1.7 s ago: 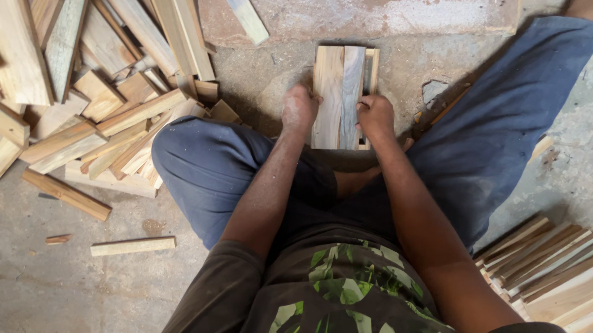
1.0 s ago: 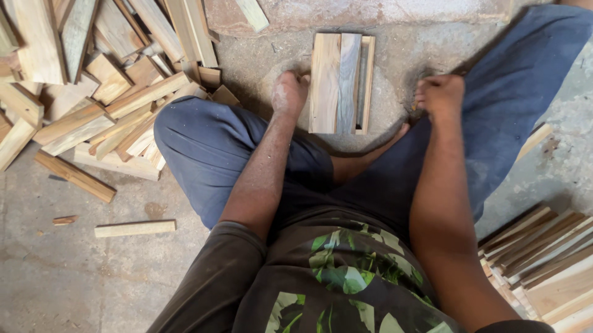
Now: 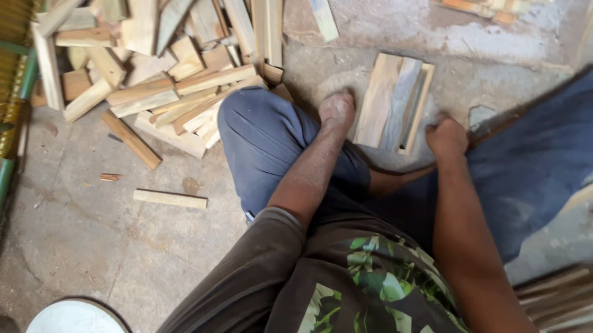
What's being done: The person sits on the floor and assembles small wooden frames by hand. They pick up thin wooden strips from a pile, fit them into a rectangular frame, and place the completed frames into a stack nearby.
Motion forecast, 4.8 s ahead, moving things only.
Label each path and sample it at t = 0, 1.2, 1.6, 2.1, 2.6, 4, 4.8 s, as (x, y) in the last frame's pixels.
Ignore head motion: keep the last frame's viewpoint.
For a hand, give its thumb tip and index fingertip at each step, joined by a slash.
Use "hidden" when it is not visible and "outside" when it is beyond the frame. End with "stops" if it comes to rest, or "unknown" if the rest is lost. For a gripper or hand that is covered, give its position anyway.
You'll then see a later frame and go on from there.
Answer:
narrow pale wooden strip: hidden hidden hidden (457, 100) (424, 107) (428, 100) (422, 104)
left hand: (344, 102)/(345, 98) (279, 57)/(269, 46) (273, 61)/(284, 69) (397, 107)/(386, 109) (373, 105)/(364, 103) (370, 103)/(358, 101) (370, 105)/(357, 104)
right hand: (427, 126)/(440, 114) (476, 103)/(483, 97) (467, 96)/(469, 89) (445, 103)/(445, 98) (425, 110)/(427, 111) (423, 109)/(435, 112) (413, 113)/(424, 112)

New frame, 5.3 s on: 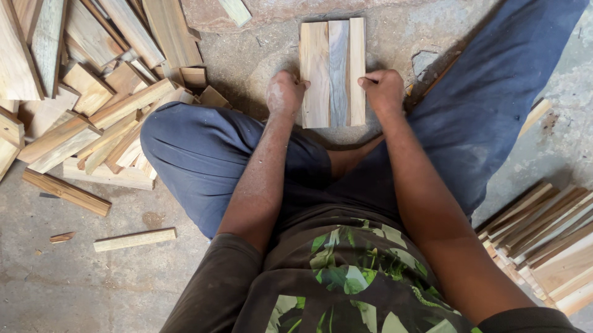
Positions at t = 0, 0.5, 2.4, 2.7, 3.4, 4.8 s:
wide light wooden plank: (315, 75) (316, 74) (314, 85) (319, 85) (319, 86) (340, 83)
blue-grey grained wooden strip: (338, 73) (338, 73) (338, 73) (338, 73) (393, 32) hidden
narrow pale wooden strip: (357, 72) (358, 73) outside hidden hidden hidden
left hand: (308, 86)/(296, 89) (309, 89)/(295, 85) (313, 73)/(299, 80) (312, 76)/(301, 81) (316, 73)/(307, 74) (335, 73)/(328, 74)
right hand: (357, 81)/(363, 76) (361, 81)/(368, 83) outside outside (427, 13)/(417, 14) outside

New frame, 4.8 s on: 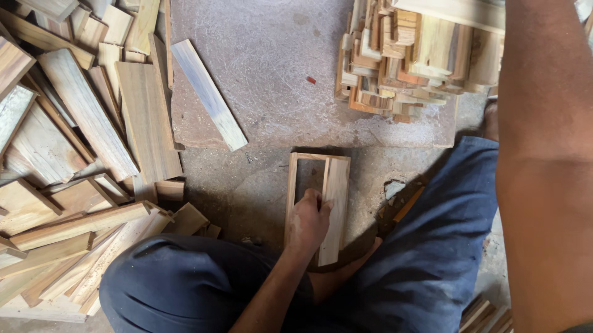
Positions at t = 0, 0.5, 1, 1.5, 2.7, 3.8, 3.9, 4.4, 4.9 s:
wide light wooden plank: (334, 211) (348, 191) (424, 101) (435, 39) hidden hidden hidden hidden hidden
wide brown striped plank: (148, 122) (148, 122) (148, 122) (148, 122) (148, 122) (144, 116) (246, 140) (293, 192) (295, 192)
left hand: (330, 202)/(321, 201) (340, 195)/(335, 190) (340, 198)/(326, 179) (336, 203)/(319, 181) (324, 191)/(314, 183) (148, 155)/(142, 160) (240, 190)/(236, 186) (277, 193)/(272, 193) (285, 194)/(279, 193)
right hand: (425, 27)/outside (357, 203)/(383, 157) (435, 146)/(452, 93) (457, 64)/(462, 28) (367, 112)/(377, 89) (323, 245)/(317, 223) (334, 217)/(326, 198) (303, 196)/(296, 193) (303, 195)/(297, 189)

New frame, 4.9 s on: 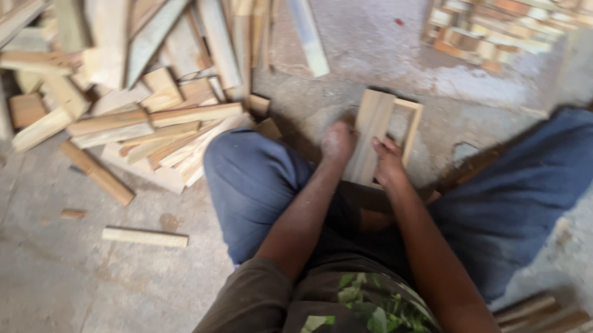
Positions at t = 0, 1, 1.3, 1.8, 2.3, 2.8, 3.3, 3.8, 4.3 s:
wide brown striped plank: (369, 137) (360, 148) (368, 134) (372, 133) (371, 131) (373, 118) (359, 152) stops
blue and cream wooden strip: (308, 33) (353, 62) (408, 138) (398, 138) (395, 135) (395, 141) stops
golden yellow wooden strip: (196, 114) (196, 114) (196, 114) (196, 114) (196, 114) (196, 114) (196, 114) (194, 116) (210, 89)
left hand: (359, 132)/(353, 131) (354, 126)/(350, 125) (357, 130)/(350, 126) (358, 133)/(351, 129) (357, 130)/(349, 128) (349, 118)/(340, 117) (339, 121)/(329, 108) (185, 137)/(179, 123) (160, 41)/(174, 50)
right hand: (375, 138)/(371, 133) (364, 110)/(358, 95) (414, 139)/(405, 124) (394, 143)/(400, 133) (392, 144)/(394, 141) (445, 130)/(447, 130) (441, 158)/(441, 165) (426, 168)/(430, 161) (404, 163)/(401, 151)

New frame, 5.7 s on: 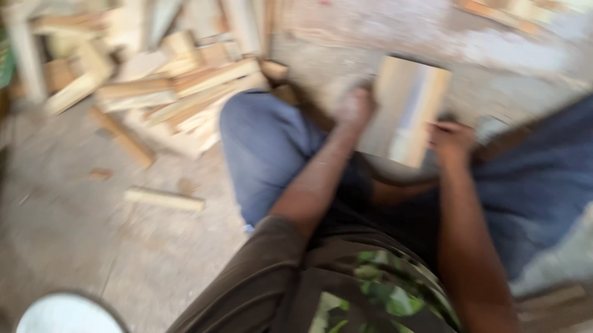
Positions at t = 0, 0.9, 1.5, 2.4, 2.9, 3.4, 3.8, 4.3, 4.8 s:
wide brown striped plank: (386, 106) (347, 138) (347, 138) (347, 138) (385, 103) (392, 103) (391, 100) (391, 109) (401, 107)
golden yellow wooden strip: (431, 118) (438, 120) (393, 102) (384, 2) (383, 14) stops
orange and cream two-tone strip: hidden hidden (242, 40) (336, 92) (426, 109) (428, 114) (430, 110) (415, 54) (350, 8)
left hand: (366, 97)/(363, 98) (248, 52)/(249, 49) (204, 9)/outside (320, 47)/(352, 50) (384, 76)/(384, 75) (376, 105)/(369, 105) (378, 103)/(370, 101) (385, 103)/(384, 107) (392, 113)/(393, 108)
right hand: (426, 124)/(429, 125) (428, 130)/(434, 132) (393, 111)/(392, 108) (377, 64)/(380, 54) (424, 117)/(422, 111) (427, 120)/(432, 119) (422, 119)/(429, 118) (422, 57)/(426, 60) (398, 2)/(396, 4)

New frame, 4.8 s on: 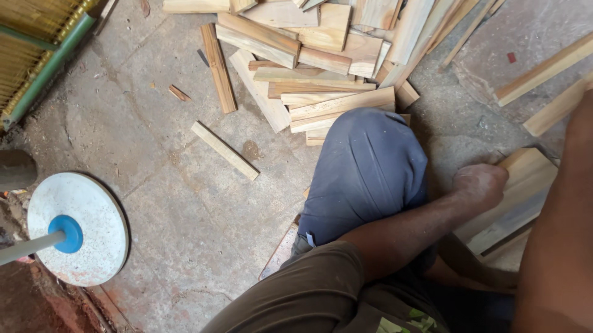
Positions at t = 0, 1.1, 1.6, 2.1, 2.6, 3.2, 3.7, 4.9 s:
wide brown striped plank: (514, 190) (500, 173) stops
thin cream wooden strip: (225, 150) (225, 150) (223, 130) (252, 94) (521, 178) (557, 219) (516, 200) (592, 114)
reddish-brown strip with pale end: (324, 61) (327, 45) (188, 95) (235, 133) (491, 196) (473, 124) (445, 121) (473, 121)
left hand: (493, 187)/(495, 182) (340, 51)/(347, 39) (202, 92)/(196, 96) (250, 108)/(244, 100) (550, 209)/(569, 189) (508, 142)/(536, 133) (488, 163)/(483, 151) (481, 127)/(476, 117)
right hand: (575, 85)/(572, 85) (398, 164)/(398, 160) (421, 187)/(421, 181) (503, 223)/(503, 210) (545, 217)/(556, 196) (569, 237)/(579, 229) (532, 212)/(536, 211) outside

